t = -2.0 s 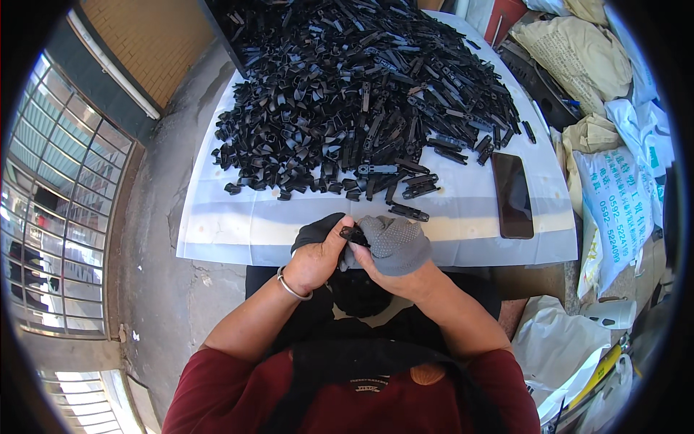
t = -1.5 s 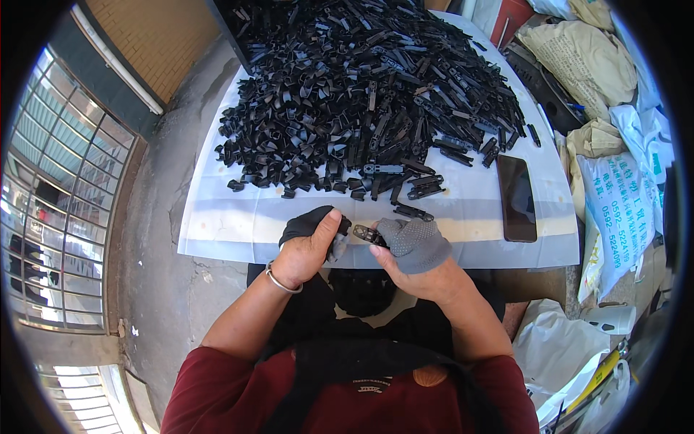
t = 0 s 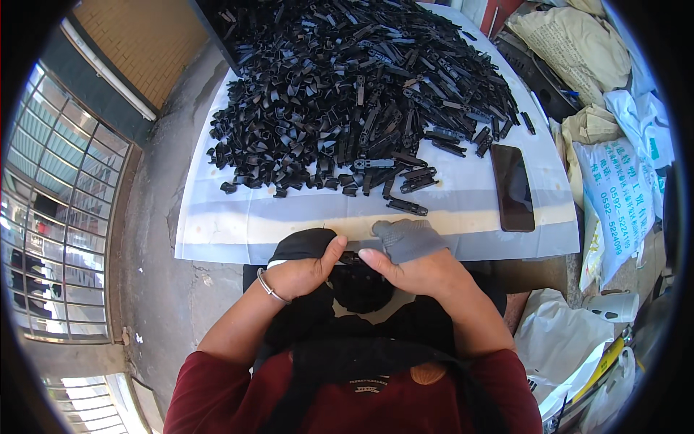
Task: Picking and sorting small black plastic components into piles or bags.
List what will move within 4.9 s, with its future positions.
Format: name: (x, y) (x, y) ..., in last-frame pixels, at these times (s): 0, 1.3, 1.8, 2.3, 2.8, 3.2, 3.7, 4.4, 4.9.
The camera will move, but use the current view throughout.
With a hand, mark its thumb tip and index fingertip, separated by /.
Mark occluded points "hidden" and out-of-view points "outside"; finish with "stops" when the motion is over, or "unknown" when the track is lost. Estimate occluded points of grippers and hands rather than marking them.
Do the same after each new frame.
long black plastic clip body: (407, 206) (355, 233) (352, 243) (359, 233) (351, 241) (354, 260) hidden hidden hidden
long black plastic clip body: hidden hidden hidden hidden hidden hidden (372, 173) (342, 232) (353, 217)
left hand: (342, 237)/(338, 244) (343, 227)/(358, 232) (347, 230)/(354, 229) (334, 223)/(345, 236) (332, 224)/(338, 239) (338, 222)/(324, 227) (330, 199)/(326, 187) (331, 236)/(339, 218) (338, 216)/(347, 220)
right hand: (365, 253)/(375, 237) (352, 249)/(359, 232) (353, 256)/(354, 233) (360, 244)/(368, 234) (359, 257)/(367, 242) (364, 227)/(369, 215) (384, 186)/(388, 169) (343, 237)/(349, 221) (350, 226)/(353, 218)

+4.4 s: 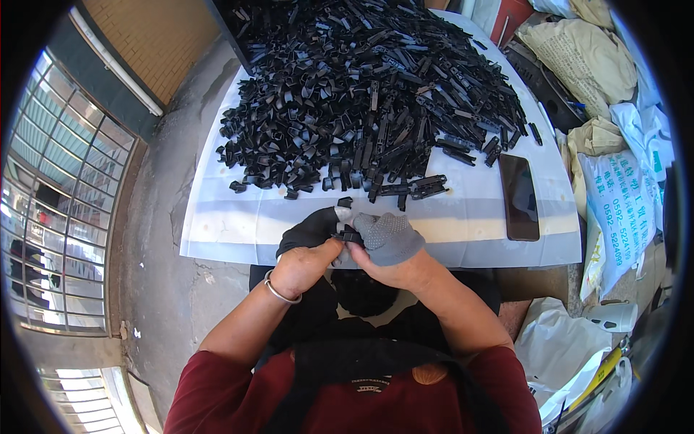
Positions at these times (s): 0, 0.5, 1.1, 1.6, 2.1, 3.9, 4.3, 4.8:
long black plastic clip body: (349, 235) (360, 221) (359, 231) (350, 234) (358, 256) hidden hidden hidden
left hand: (338, 239)/(345, 222) (346, 220)/(354, 224) (339, 220)/(346, 229) (333, 218)/(336, 233) (340, 217)/(329, 212) (326, 221)/(333, 239) (339, 236)/(340, 248) (329, 188)/(323, 178)
right hand: (350, 241)/(356, 225) (358, 230)/(360, 222) (355, 239)/(358, 224) (363, 250)/(369, 234) (379, 226)/(385, 211) (358, 250)/(369, 240) (345, 264)/(353, 254) (350, 223)/(364, 206)

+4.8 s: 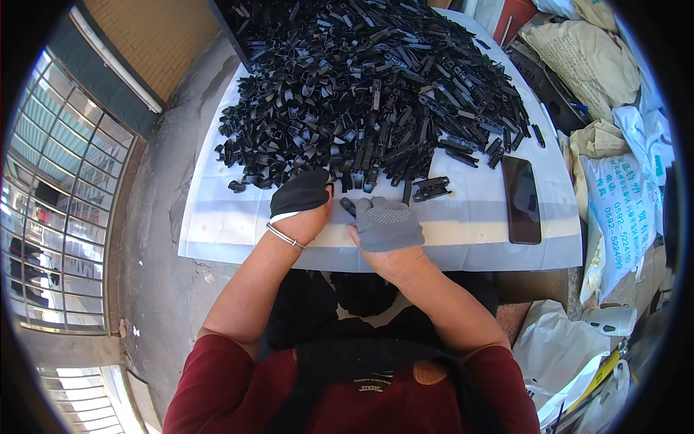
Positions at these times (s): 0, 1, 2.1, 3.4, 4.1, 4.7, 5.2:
long black plastic clip body: (350, 207) (352, 237) hidden hidden hidden hidden hidden
long black plastic clip body: (407, 192) (407, 192) (387, 196) (357, 237) (348, 237) (352, 240) (351, 244)
left hand: (330, 188)/(324, 177) (325, 215)/(340, 231) (310, 205)/(313, 191) (329, 218)/(335, 235) (327, 218)/(345, 234) (337, 224)/(338, 246) (327, 220)/(334, 243)
right hand: (351, 223)/(365, 207) (361, 248)/(370, 235) (384, 224)/(392, 214) (365, 247)/(375, 237) (357, 252)/(361, 234) (360, 256)/(367, 244) (360, 262)/(368, 242)

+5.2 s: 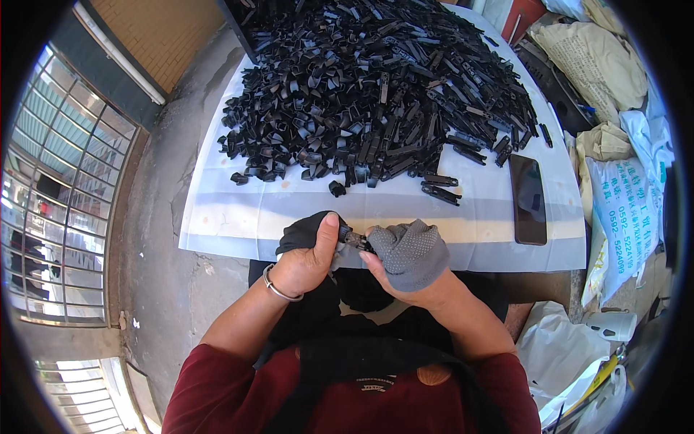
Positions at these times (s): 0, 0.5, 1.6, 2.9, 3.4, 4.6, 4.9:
long black plastic clip body: (440, 193) (440, 193) (440, 193) (363, 218) (353, 272) (354, 264) hidden
long black plastic clip body: (440, 179) (440, 179) (440, 179) (440, 179) (440, 179) (440, 179) (425, 179)
left hand: (333, 215)/(339, 239) (342, 223)/(342, 239) (351, 233)/(355, 247) (321, 195)/(325, 180) (339, 267)/(352, 250) (341, 212)/(333, 210) (339, 193)/(335, 179)
right hand: (366, 258)/(374, 238) (370, 255)/(377, 239) (360, 262)/(366, 247) (372, 226)/(370, 207) (353, 279)/(346, 256) (380, 238)/(386, 223) (439, 192)/(442, 177)

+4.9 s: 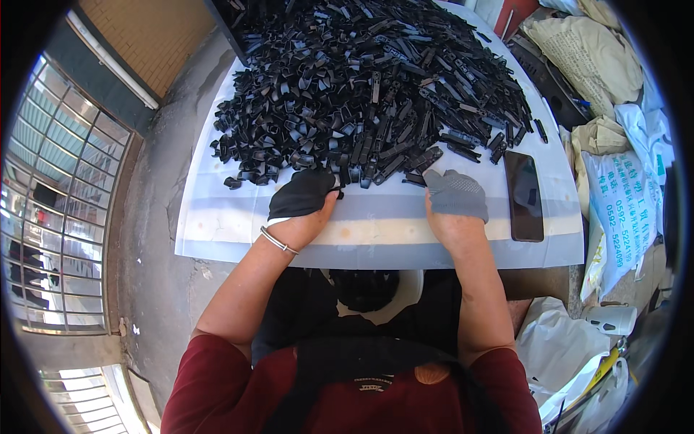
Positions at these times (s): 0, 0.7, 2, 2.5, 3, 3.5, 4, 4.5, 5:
long black plastic clip body: (418, 179) hidden (342, 242) (353, 239) (349, 247) hidden hidden hidden hidden
long black plastic clip body: hidden hidden (394, 179) (394, 179) (394, 179) (393, 180) (363, 237) (349, 248) (353, 240)
left hand: (332, 195)/(328, 181) (311, 174)/(310, 166) (343, 240)/(353, 228) (327, 222)/(338, 240) (339, 230)/(342, 242) (328, 207)/(326, 197) (341, 243)/(334, 229) (346, 248)/(356, 240) (328, 224)/(333, 243)
right hand: (432, 191)/(435, 176) (405, 195)/(392, 186) (344, 251)/(354, 231) (368, 247)/(374, 234) (355, 258)/(361, 242) (404, 187)/(398, 177) (369, 237)/(369, 222) (344, 262)/(348, 231) (362, 252)/(367, 232)

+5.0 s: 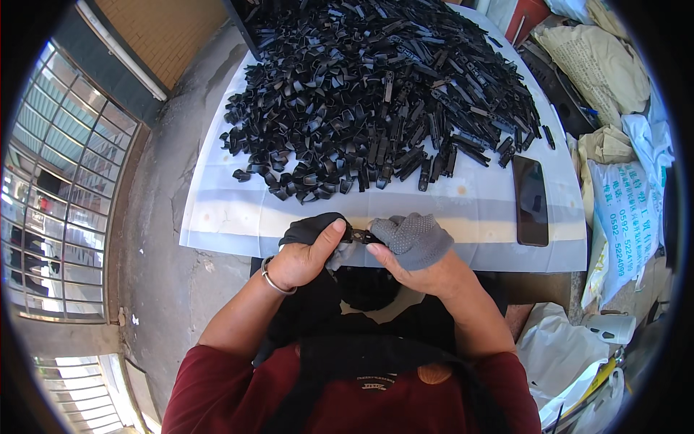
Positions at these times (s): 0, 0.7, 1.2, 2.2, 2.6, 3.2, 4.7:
long black plastic clip body: (363, 235) (354, 244) (355, 256) hidden hidden hidden hidden
long black plastic clip body: hidden hidden hidden (395, 190) (365, 219) (359, 258) (354, 247)
left hand: (338, 219)/(341, 239) (340, 219)/(340, 241) (333, 231)/(313, 224) (302, 206)/(303, 195) (352, 248)/(352, 241) (348, 246)/(353, 250) (336, 221)/(357, 242)
right hand: (371, 248)/(376, 229) (363, 257)/(370, 243) (378, 229)/(384, 214) (393, 214)/(395, 204) (384, 228)/(381, 211) (363, 264)/(362, 236) (360, 263)/(367, 247)

